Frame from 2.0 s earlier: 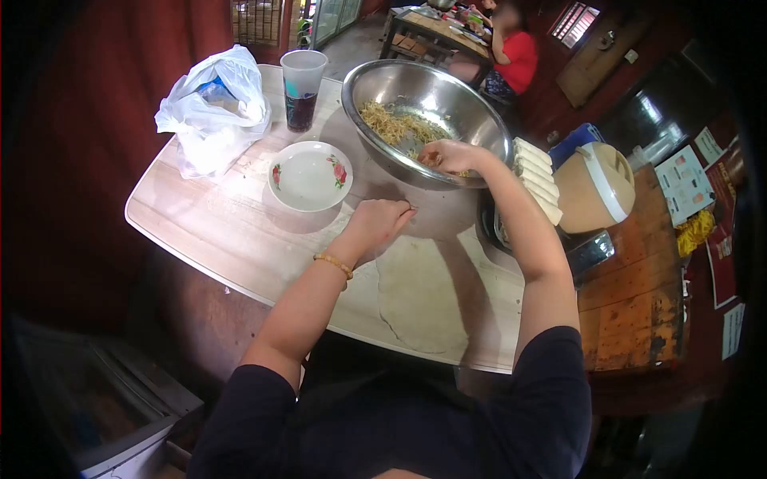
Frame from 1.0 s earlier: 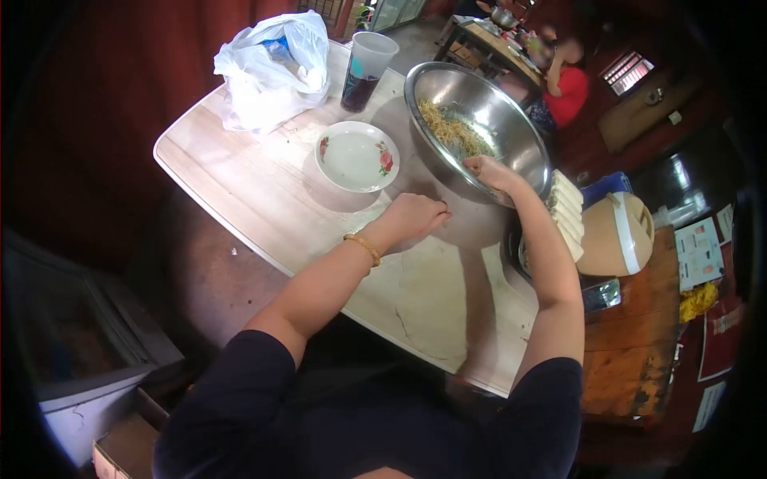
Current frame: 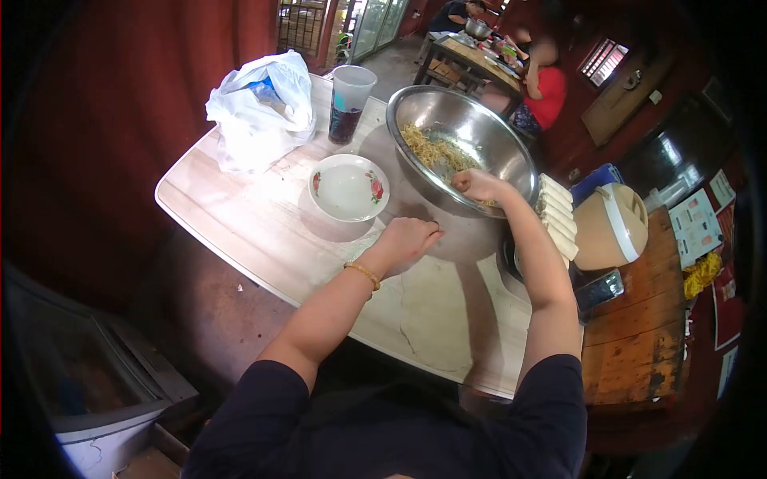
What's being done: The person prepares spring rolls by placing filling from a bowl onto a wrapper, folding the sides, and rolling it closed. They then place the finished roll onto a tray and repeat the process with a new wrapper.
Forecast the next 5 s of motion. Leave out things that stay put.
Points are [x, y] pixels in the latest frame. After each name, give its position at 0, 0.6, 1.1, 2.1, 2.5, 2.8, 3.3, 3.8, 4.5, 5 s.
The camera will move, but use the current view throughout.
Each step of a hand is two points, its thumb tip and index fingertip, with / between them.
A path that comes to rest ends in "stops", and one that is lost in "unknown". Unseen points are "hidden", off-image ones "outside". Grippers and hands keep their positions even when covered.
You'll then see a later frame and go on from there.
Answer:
handful of shredded vegetable filling: [463, 184] [461, 176] [526, 189] [482, 320] [486, 319] [485, 320] [490, 315] [488, 322] stops
left hand: [441, 232]/[431, 233] [441, 235]/[432, 235] [441, 230]/[432, 227] [459, 313]/[462, 284] [457, 314]/[469, 282] [457, 312]/[468, 284] [468, 311]/[472, 279] [448, 308]/[461, 275] [454, 310]/[468, 278] [456, 314]/[470, 281]
right hand: [460, 194]/[451, 179] [464, 189]/[458, 172] [510, 201]/[502, 176] [475, 305]/[475, 295] [462, 312]/[467, 286] [471, 312]/[477, 293] [473, 312]/[478, 294] [477, 300]/[469, 289] [462, 314]/[466, 287] [470, 314]/[478, 286]

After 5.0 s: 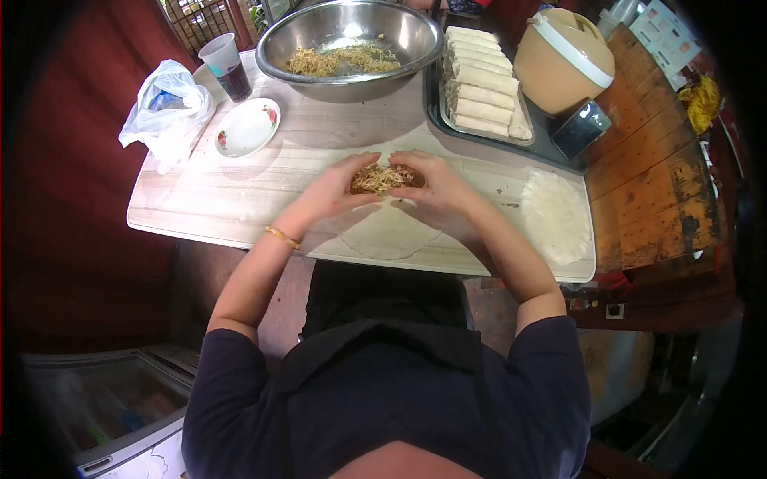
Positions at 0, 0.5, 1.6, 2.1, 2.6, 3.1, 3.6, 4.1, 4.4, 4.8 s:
left hand: [375, 193]/[377, 153] [377, 188]/[378, 147] [346, 157]/[358, 142] [387, 177]/[409, 146] unknown
right hand: [396, 189]/[393, 156] [402, 192]/[395, 158] [428, 152]/[427, 145] [417, 162]/[411, 148] [432, 164]/[426, 143] [434, 155]/[433, 138] [441, 146]/[447, 139] [445, 145]/[449, 142] [439, 146]/[441, 145] [425, 141]/[433, 142]

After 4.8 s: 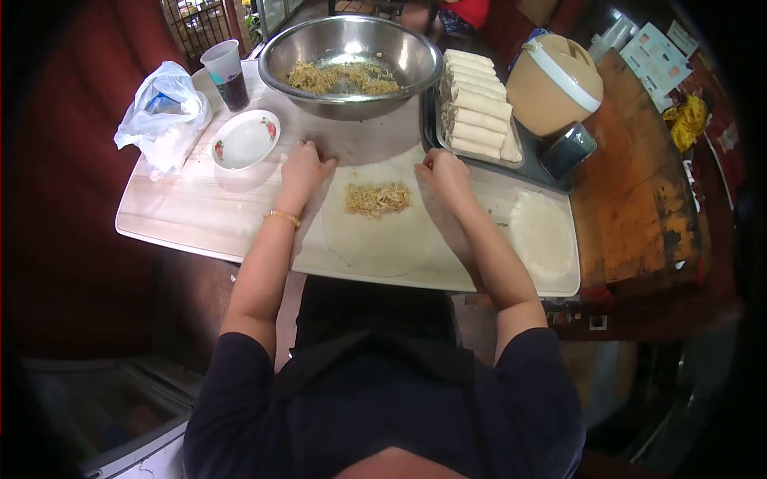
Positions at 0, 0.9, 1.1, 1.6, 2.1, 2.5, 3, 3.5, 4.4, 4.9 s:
thin pale spring roll wrapper: [378, 216] [381, 222] [380, 222] [383, 222] [387, 217] [384, 218] [387, 215] [387, 203] [384, 192] [377, 186]
left hand: [331, 155]/[316, 154] [344, 190]/[338, 187] [347, 193]/[341, 183] [364, 182]/[349, 179] [364, 205]/[359, 196] [366, 215]/[361, 196] [354, 234]/[356, 214] [365, 209]/[368, 191] [365, 185]/[363, 154] [376, 220]/[379, 181]
right hand: [421, 162]/[428, 163] [419, 185]/[431, 181] [416, 186]/[427, 184] [401, 182]/[410, 179] [406, 194]/[403, 189] [403, 213]/[401, 196] [422, 223]/[414, 213] [399, 206]/[395, 196] [381, 188]/[383, 164] [394, 212]/[387, 199]

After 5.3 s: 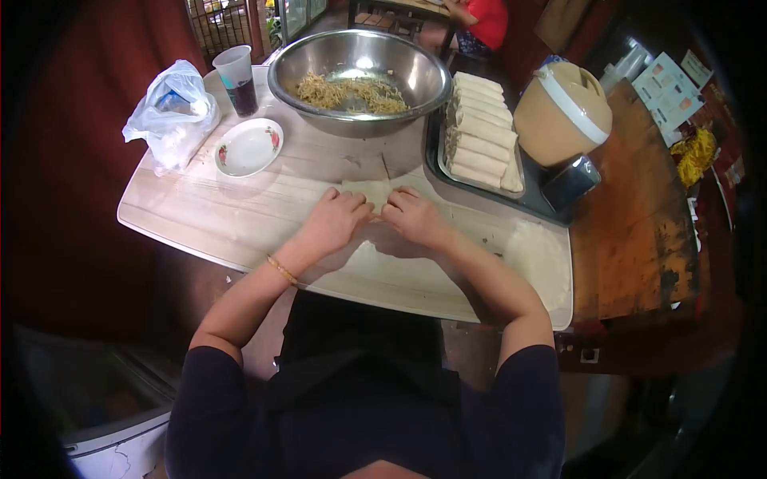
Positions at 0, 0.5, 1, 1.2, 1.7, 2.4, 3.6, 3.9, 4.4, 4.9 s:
thin pale spring roll wrapper: [375, 206] [375, 203] [371, 203] [373, 202] [365, 196] [373, 196] [371, 184] [368, 176] [359, 168] [346, 164]
left hand: [370, 222]/[370, 208] [370, 199]/[364, 200] [367, 193]/[354, 191] [363, 192]/[359, 181] [368, 229]/[372, 201] [361, 201]/[367, 188] [358, 192]/[357, 173] [353, 181]/[350, 153] [337, 188]/[324, 148] [259, 217]/[253, 189]
right hand: [386, 217]/[390, 211] [379, 201]/[386, 195] [376, 193]/[381, 192] [375, 193]/[381, 194] [380, 195]/[380, 181] [383, 204]/[381, 188] [383, 192]/[384, 181] [373, 188]/[378, 167] [362, 177]/[365, 155] [344, 170]/[354, 154]

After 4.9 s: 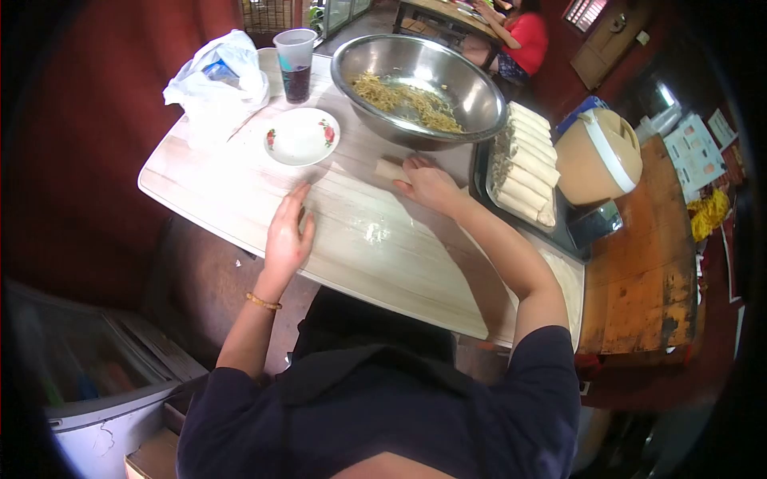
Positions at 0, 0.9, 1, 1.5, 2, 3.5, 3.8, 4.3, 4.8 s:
thin pale spring roll wrapper: [399, 172] [293, 125] [296, 121] [431, 207] [415, 261] [424, 254] stops
left hand: [308, 212]/[308, 182] [304, 213]/[302, 191] [304, 213]/[304, 194] [370, 231]/[381, 212] [414, 260]/[421, 244] [422, 248]/[422, 225] [421, 249]/[422, 226] [423, 246]/[427, 234] [424, 243]/[423, 238]
right hand: [396, 179]/[408, 165] [293, 134]/[306, 121] [296, 130]/[309, 117] [436, 214]/[447, 207] [419, 274]/[431, 263] [422, 272]/[440, 229] [420, 272]/[439, 230] [440, 268]/[442, 250] [436, 260]/[438, 247]

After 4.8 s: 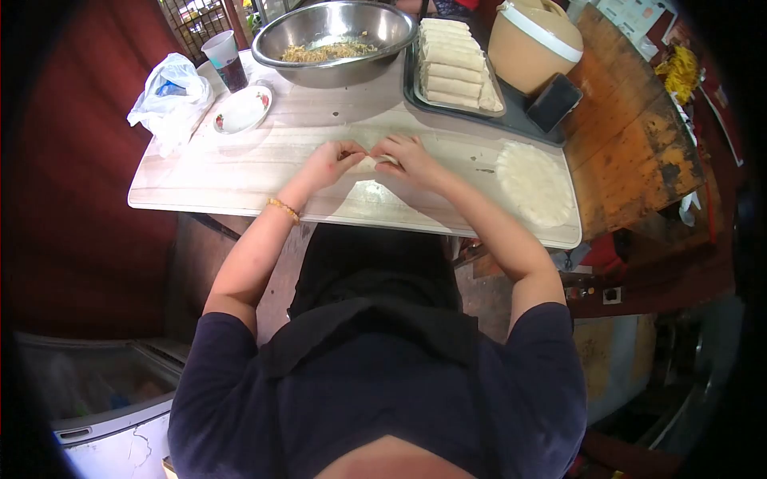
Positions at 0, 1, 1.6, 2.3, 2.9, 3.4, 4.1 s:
thin pale spring roll wrapper: [369, 165] [349, 135] [446, 93] [479, 49] [480, 56] [483, 59] hidden
left hand: [361, 153]/[362, 151] [335, 132]/[335, 108] [384, 99]/[381, 82] [390, 100]/[391, 86] [393, 101]/[395, 90] [394, 101]/[397, 92] [421, 288]/[432, 291]
right hand: [378, 165]/[375, 153] [364, 149]/[362, 133] [466, 102]/[463, 84] [477, 42]/[480, 45] [478, 44]/[474, 44] [485, 49]/[484, 46] [544, 176]/[545, 172]

